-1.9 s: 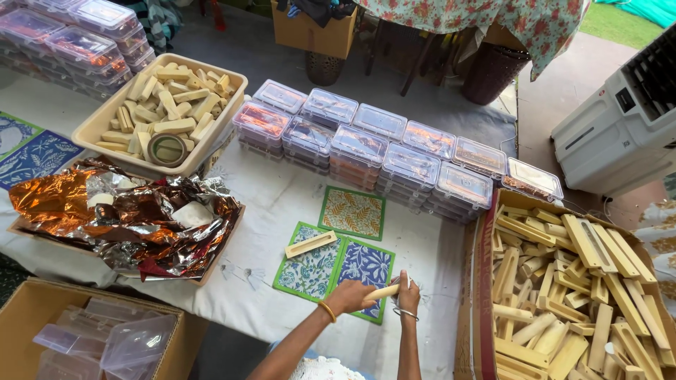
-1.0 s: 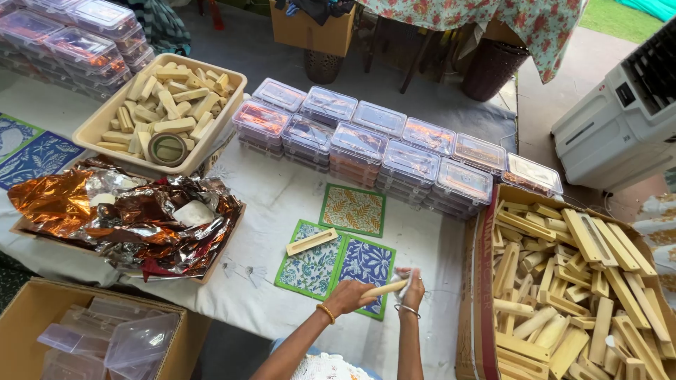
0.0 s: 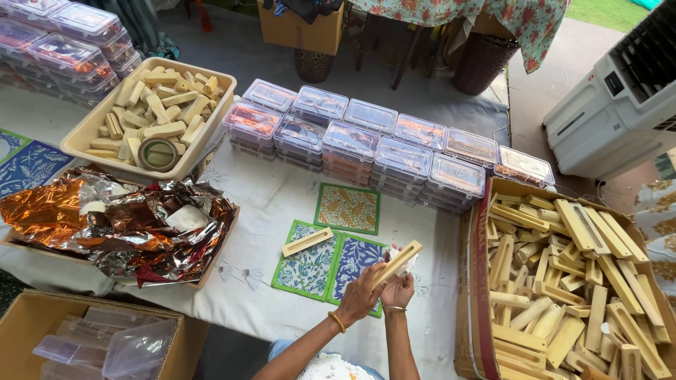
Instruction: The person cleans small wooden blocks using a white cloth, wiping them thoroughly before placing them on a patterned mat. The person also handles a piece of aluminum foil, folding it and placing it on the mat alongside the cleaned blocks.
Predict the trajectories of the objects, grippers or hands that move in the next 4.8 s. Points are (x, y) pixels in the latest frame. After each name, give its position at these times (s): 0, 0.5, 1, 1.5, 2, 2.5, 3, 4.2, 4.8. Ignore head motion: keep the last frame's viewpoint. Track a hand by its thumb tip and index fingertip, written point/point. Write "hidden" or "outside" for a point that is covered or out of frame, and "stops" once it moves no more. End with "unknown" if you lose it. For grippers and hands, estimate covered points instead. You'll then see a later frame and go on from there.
slotted wooden block: (396, 263) (388, 256) (386, 266) (386, 277) (388, 284) (382, 292) (380, 285) (394, 283) (392, 287)
small white cloth: (401, 264) (389, 272) (375, 270) (380, 278) (390, 281) (396, 282) (410, 277) (387, 285) (385, 289)
left hand: (385, 280)/(383, 263) (378, 276)/(375, 261) (372, 284)/(369, 275) (371, 277)/(372, 293) (376, 286)/(367, 291) (370, 288)/(370, 300) (364, 280)/(368, 292) (378, 302)/(386, 286) (377, 309)/(380, 295)
right hand: (409, 269)/(401, 248) (393, 267)/(384, 263) (381, 257)/(373, 262) (399, 259)/(385, 263) (415, 263)/(403, 274) (415, 263)/(403, 273) (406, 260)/(395, 270) (403, 268)/(394, 270) (401, 267)/(394, 269)

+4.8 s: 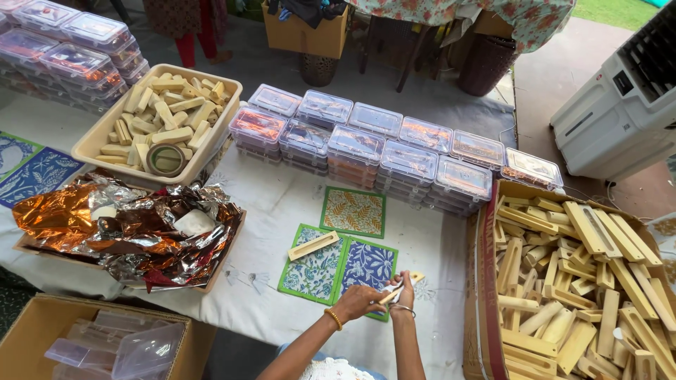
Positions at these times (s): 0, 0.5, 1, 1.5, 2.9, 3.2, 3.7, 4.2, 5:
slotted wooden block: (400, 289) (396, 282) (393, 292) (387, 299) (392, 308) (395, 281) (393, 286) (391, 267) (369, 272)
small white cloth: (393, 291) (388, 292) (390, 296) (392, 295) (400, 300) (389, 294) (386, 297) (384, 295) (400, 272)
left hand: (385, 311)/(388, 297) (386, 309)/(387, 299) (383, 316)/(382, 302) (383, 307)/(384, 306) (379, 315)/(383, 315) (379, 300)/(383, 300) (381, 306)/(384, 303) (376, 273)/(374, 268) (354, 260)/(353, 266)
right hand: (409, 269)/(402, 271) (404, 267)/(397, 271) (400, 270)/(395, 277) (417, 271)/(406, 279) (407, 276)/(407, 285) (394, 268)/(394, 277) (397, 270)/(388, 276) (389, 269)/(379, 273) (394, 270)/(396, 266)

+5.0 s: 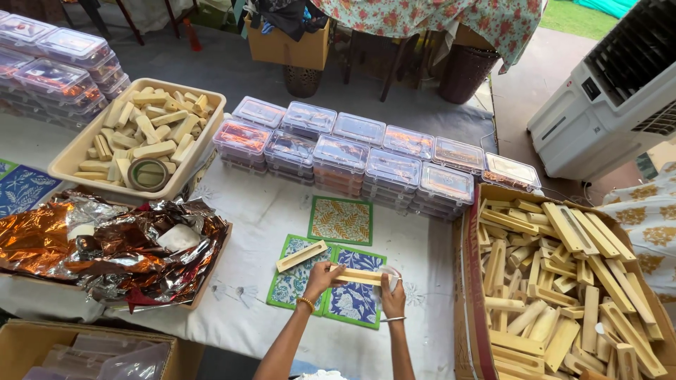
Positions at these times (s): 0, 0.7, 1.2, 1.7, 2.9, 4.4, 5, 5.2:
slotted wooden block: (359, 277) (367, 292) (368, 291) (362, 296) (355, 316) (353, 288) (363, 282) (363, 282)
slotted wooden block: (301, 255) (301, 255) (301, 255) (301, 255) (301, 260) (350, 284) (363, 279) (363, 279)
small white cloth: (390, 274) (389, 291) (400, 288) (393, 292) (413, 314) stops
left hand: (344, 265)/(343, 271) (363, 281)/(352, 280) (356, 281)/(349, 293) (355, 287)/(350, 302) (318, 274)/(306, 253) (331, 300)/(332, 279) (293, 280)/(292, 270) (268, 264)/(269, 259)
right hand: (383, 273)/(386, 270) (395, 278)/(382, 287) (401, 278)/(389, 285) (396, 282)/(385, 287) (359, 319)/(360, 315) (361, 297)/(363, 281) (330, 291)/(333, 274) (303, 278)/(303, 272)

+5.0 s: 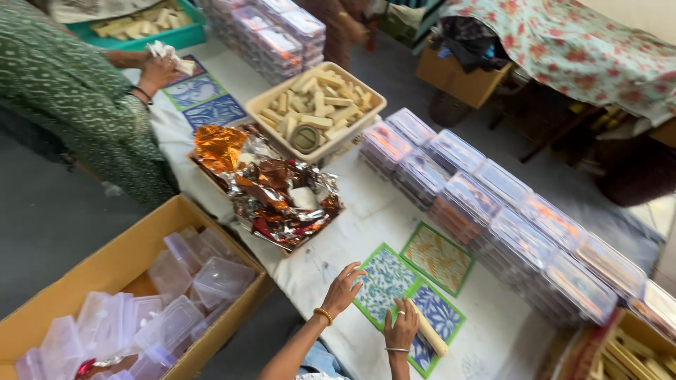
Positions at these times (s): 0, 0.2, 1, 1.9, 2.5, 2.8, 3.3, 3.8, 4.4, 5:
silver foil sheet: hidden hidden (322, 182) (319, 188) (331, 183) (366, 199) (419, 256) (362, 313) (373, 305) (367, 318)
white stone weight: (303, 198) (303, 198) (296, 182) (287, 177) (287, 178) (295, 182) stops
left hand: (362, 283)/(365, 274) (348, 259)/(351, 255) (310, 213)/(302, 186) (306, 205)/(289, 186) (305, 204)/(288, 184) (308, 212)/(293, 186) (351, 216)/(355, 226) (355, 249)/(346, 228) (378, 283)/(379, 269) (376, 286)/(385, 279)
right hand: (388, 311)/(398, 299) (369, 286)/(372, 281) (323, 193)/(327, 196) (339, 179)/(342, 181) (364, 190)/(365, 190) (412, 221)/(412, 222) (413, 286)/(418, 286) (408, 294)/(413, 298) (418, 298)/(423, 304) (411, 298)/(418, 310)

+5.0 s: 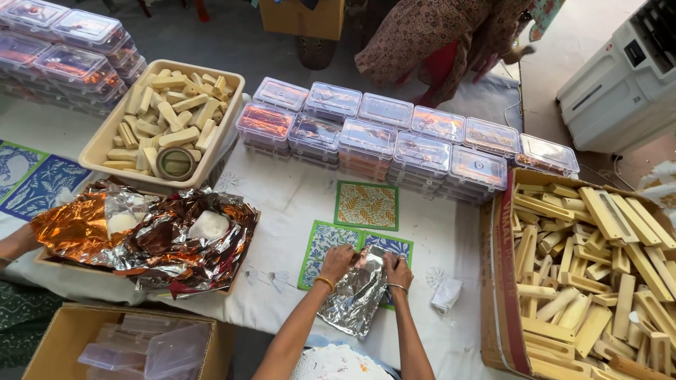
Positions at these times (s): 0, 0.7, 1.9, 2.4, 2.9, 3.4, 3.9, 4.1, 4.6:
slotted wooden block: hidden hidden (424, 257) (374, 254) (377, 244) stops
slotted wooden block: hidden hidden (422, 255) (374, 252) (377, 242) (378, 241) (381, 246) stops
silver foil sheet: (356, 293) (358, 289) (361, 278) (375, 277) (374, 277) (374, 281) (371, 289) stops
left hand: (351, 261)/(356, 251) (362, 279)/(360, 269) (375, 284)/(359, 253) (375, 306)/(378, 272) (365, 312)/(381, 278) (368, 314)/(381, 280) (377, 247)/(382, 228) (369, 252)/(379, 233) (370, 241)/(375, 239)
right hand: (386, 255)/(396, 260) (376, 267)/(395, 251) (419, 272)/(435, 263) (384, 265)/(386, 251) (388, 252)/(389, 240) (385, 253)/(390, 235) (385, 257)/(387, 240) stops

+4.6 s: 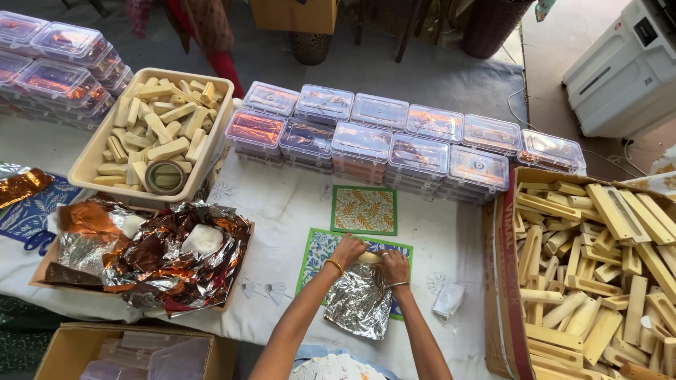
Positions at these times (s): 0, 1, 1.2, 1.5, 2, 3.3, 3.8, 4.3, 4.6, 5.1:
left hand: (360, 249)/(365, 247) (357, 259)/(363, 246) (357, 255)/(363, 251) (358, 255)/(364, 251) (365, 265)/(365, 250) (361, 265)/(362, 252) (363, 264)/(365, 256) (369, 272)/(367, 258) (365, 262)/(370, 250) (371, 271)/(368, 256)

